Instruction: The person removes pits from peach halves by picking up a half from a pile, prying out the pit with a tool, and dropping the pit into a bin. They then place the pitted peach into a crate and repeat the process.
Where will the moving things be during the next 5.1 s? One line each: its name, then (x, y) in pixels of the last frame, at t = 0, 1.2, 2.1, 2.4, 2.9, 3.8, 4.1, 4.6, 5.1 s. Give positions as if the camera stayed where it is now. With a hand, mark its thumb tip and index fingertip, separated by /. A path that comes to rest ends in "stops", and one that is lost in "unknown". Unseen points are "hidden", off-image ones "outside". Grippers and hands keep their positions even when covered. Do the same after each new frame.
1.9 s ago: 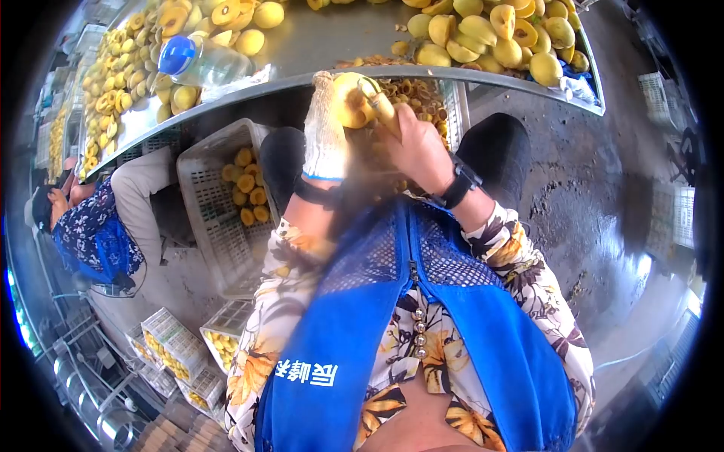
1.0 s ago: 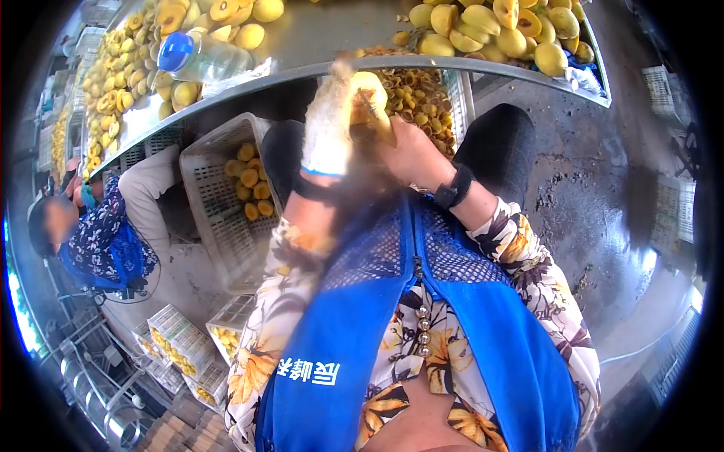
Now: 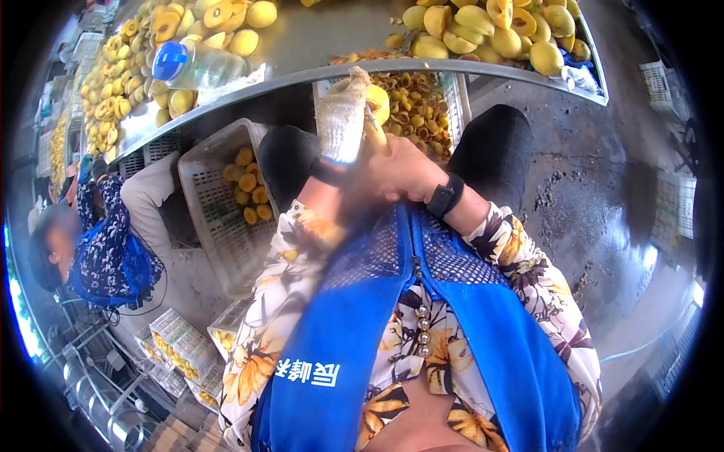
wooden-handled pitting tool: (373, 130) hidden (416, 123) (419, 124) (483, 93) (399, 102) (388, 124) (386, 128) (383, 130)
yellow peach half: (376, 104) (352, 95) (250, 155) hidden hidden hidden hidden hidden hidden
yellow peach half: hidden hidden hidden hidden (433, 55) (392, 92) (392, 103) (383, 106) (379, 106)
left hand: (365, 73)/(375, 88) (330, 76)/(348, 77) (236, 144)/(222, 139) (383, 19)/(363, 7) (437, 47)/(413, 21) (373, 82)/(378, 76) (383, 77)/(387, 83) (367, 79)/(380, 87) (360, 75)/(377, 85)
right hand: (371, 163)/(371, 156) (399, 132)/(401, 120) (420, 138)/(426, 127) (422, 141)/(429, 134) (462, 107)/(471, 88) (404, 141)/(413, 130) (392, 156)/(396, 148) (383, 161)/(382, 156) (378, 162)/(377, 159)

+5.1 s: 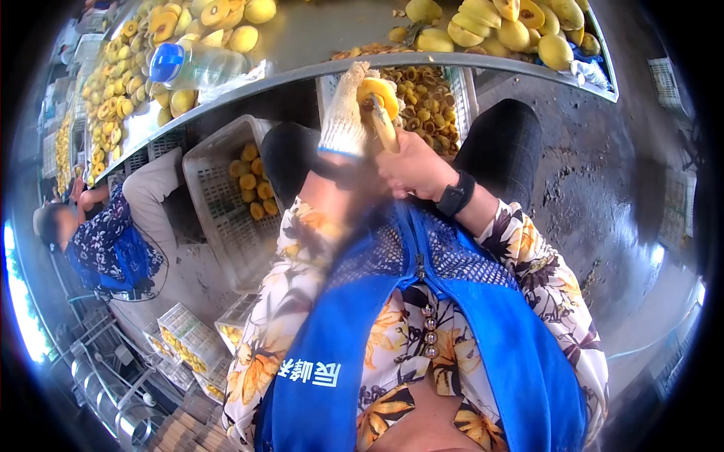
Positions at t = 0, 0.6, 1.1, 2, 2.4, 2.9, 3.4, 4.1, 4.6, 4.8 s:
wooden-handled pitting tool: (384, 124) (377, 119) (371, 120) (352, 126) (382, 145) (412, 142) (458, 120) (463, 125) (386, 92) (389, 88)
yellow peach half: (378, 99) (378, 99) (370, 94) (332, 85) (238, 155) hidden hidden hidden hidden hidden
yellow peach half: hidden hidden hidden hidden hidden hidden hidden hidden (352, 72) (372, 74)
left hand: (358, 68)/(376, 78) (360, 69)/(369, 74) (357, 66)/(366, 71) (303, 61)/(332, 63) (223, 126)/(229, 132) outside (394, 8)/(385, 2) (381, 10)/outside (325, 47)/(354, 49) (348, 49)/(376, 54)
right hand: (378, 158)/(377, 154) (376, 149)/(378, 136) (364, 151)/(365, 141) (359, 155)/(365, 127) (402, 154)/(401, 142) (415, 161)/(424, 153) (451, 143)/(461, 136) (451, 139)/(461, 133) (392, 117)/(405, 109) (391, 119)/(408, 114)

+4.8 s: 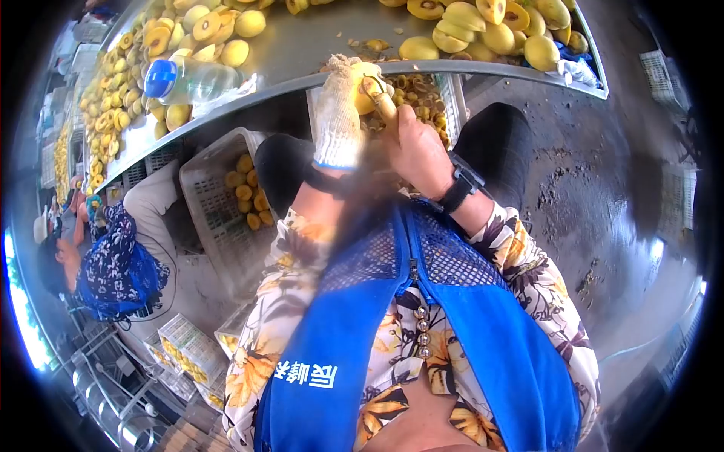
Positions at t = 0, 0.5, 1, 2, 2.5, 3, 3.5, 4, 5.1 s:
wooden-handled pitting tool: (382, 103) (393, 110) (389, 137) (410, 152) (459, 153) (474, 93) (413, 113) (394, 116) (392, 105)
yellow peach half: (365, 90) (377, 98) (386, 120) (253, 191) hidden hidden hidden hidden hidden
yellow peach half: hidden hidden hidden hidden hidden (440, 90) (393, 95) (391, 91) (388, 88)
left hand: (342, 67)/(369, 70) (357, 79)/(381, 82) (367, 96)/(383, 102) (246, 162)/(245, 166) (501, 47)/(492, 27) (434, 64)/(435, 62) (375, 83)/(395, 83) (371, 84)/(375, 73) (396, 91)/(388, 74)
right hand: (385, 133)/(401, 127) (400, 139)/(411, 136) (396, 171)/(402, 157) (415, 167)/(422, 163) (457, 174)/(466, 170) (457, 115)/(466, 90) (415, 143)/(427, 131) (396, 156)/(411, 140) (398, 144)/(407, 132)

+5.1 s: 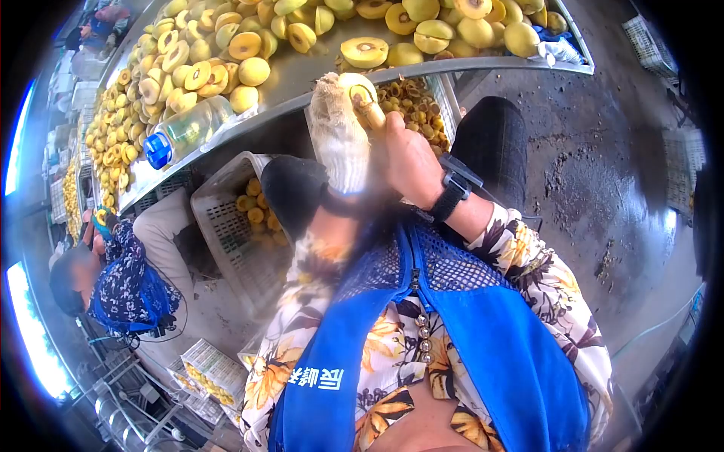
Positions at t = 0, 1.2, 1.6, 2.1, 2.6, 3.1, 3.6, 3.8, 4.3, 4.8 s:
wooden-handled pitting tool: (371, 112) (370, 134) (365, 140) (370, 161) (367, 175) (368, 179) (360, 163) (379, 156) (418, 131) (407, 43)
yellow peach half: (359, 95) (360, 108) (349, 118) (366, 134) (362, 147) (375, 139) (285, 151) hidden hidden hidden
left hand: (368, 97)/(356, 81) (329, 87)/(352, 90) (318, 90)/(351, 95) (349, 102)/(366, 112) (333, 118)/(353, 119) (356, 115)/(368, 118) (248, 146)/(271, 138) (225, 165)/(223, 171) (379, 50)/(368, 36) (354, 45)/(338, 39)
right hand: (382, 148)/(389, 136) (375, 157)/(380, 143) (368, 171)/(368, 164) (374, 190)/(373, 183) (367, 208)/(366, 197) (367, 208)/(365, 197) (365, 189)/(361, 181) (388, 169)/(388, 158) (416, 152)/(420, 139) (390, 60)/(404, 49)

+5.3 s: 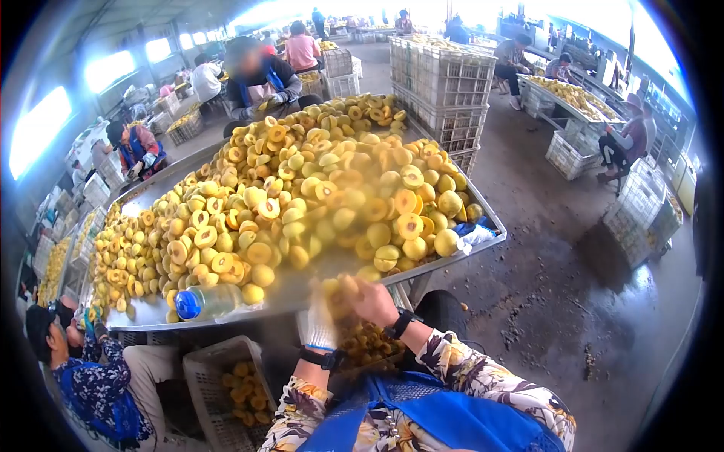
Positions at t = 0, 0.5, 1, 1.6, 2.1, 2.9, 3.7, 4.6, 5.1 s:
wooden-handled pitting tool: (348, 286) (355, 286) (351, 307) (348, 314) (347, 307) (348, 316) (344, 320) (339, 324) (335, 328)
yellow peach half: (333, 294) (345, 292) (335, 298) (349, 303) (335, 304) (342, 306) (337, 307) (334, 308) (333, 311)
left hand: (314, 283)/(336, 283) (349, 299)/(348, 288) (318, 290)/(339, 289) (335, 300)/(349, 298) (320, 296)/(333, 293) (347, 310)/(344, 299) (332, 296)/(337, 298) (327, 294)/(333, 297) (320, 297)/(327, 300)
right hand: (348, 294)/(347, 279) (353, 297)/(353, 290) (346, 321)/(349, 309) (346, 330)/(345, 320) (351, 324)/(361, 320) (353, 338)/(356, 333) (347, 341)/(350, 338) (339, 342)/(337, 339) (335, 344)/(334, 343)

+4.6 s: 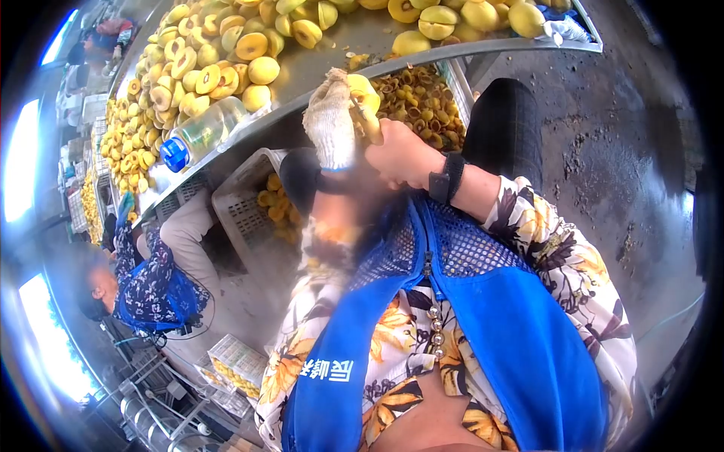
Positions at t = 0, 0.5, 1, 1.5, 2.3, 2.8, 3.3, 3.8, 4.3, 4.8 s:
wooden-handled pitting tool: (369, 122) (364, 128) (359, 129) (360, 138) (351, 153) (343, 158) (382, 150) (397, 142) (397, 148) (403, 139)
yellow peach half: (361, 96) (359, 100) (353, 103) (361, 114) (359, 124) (333, 126) hidden hidden hidden hidden
clear plastic bottle with blue cap: (205, 133) (205, 133) (205, 133) (205, 133) (205, 133) (205, 133) (205, 133) (207, 128) (208, 102) (209, 102)
left hand: (343, 76)/(356, 79) (334, 82)/(349, 84) (331, 84)/(345, 86) (330, 97)/(344, 91) (323, 111)/(332, 103) (302, 123)/(318, 116) (192, 184)/(173, 201) (179, 128)/(164, 133) (191, 77)/(174, 80) (173, 78)/(161, 89)
right hand: (370, 151)/(368, 145) (364, 155)/(364, 151) (353, 156)/(360, 154) (361, 168)/(361, 163) (354, 186)/(353, 178) (346, 186)/(341, 180) (385, 169)/(390, 163) (397, 163)/(403, 160) (398, 170)/(400, 164) (401, 160)/(404, 155)

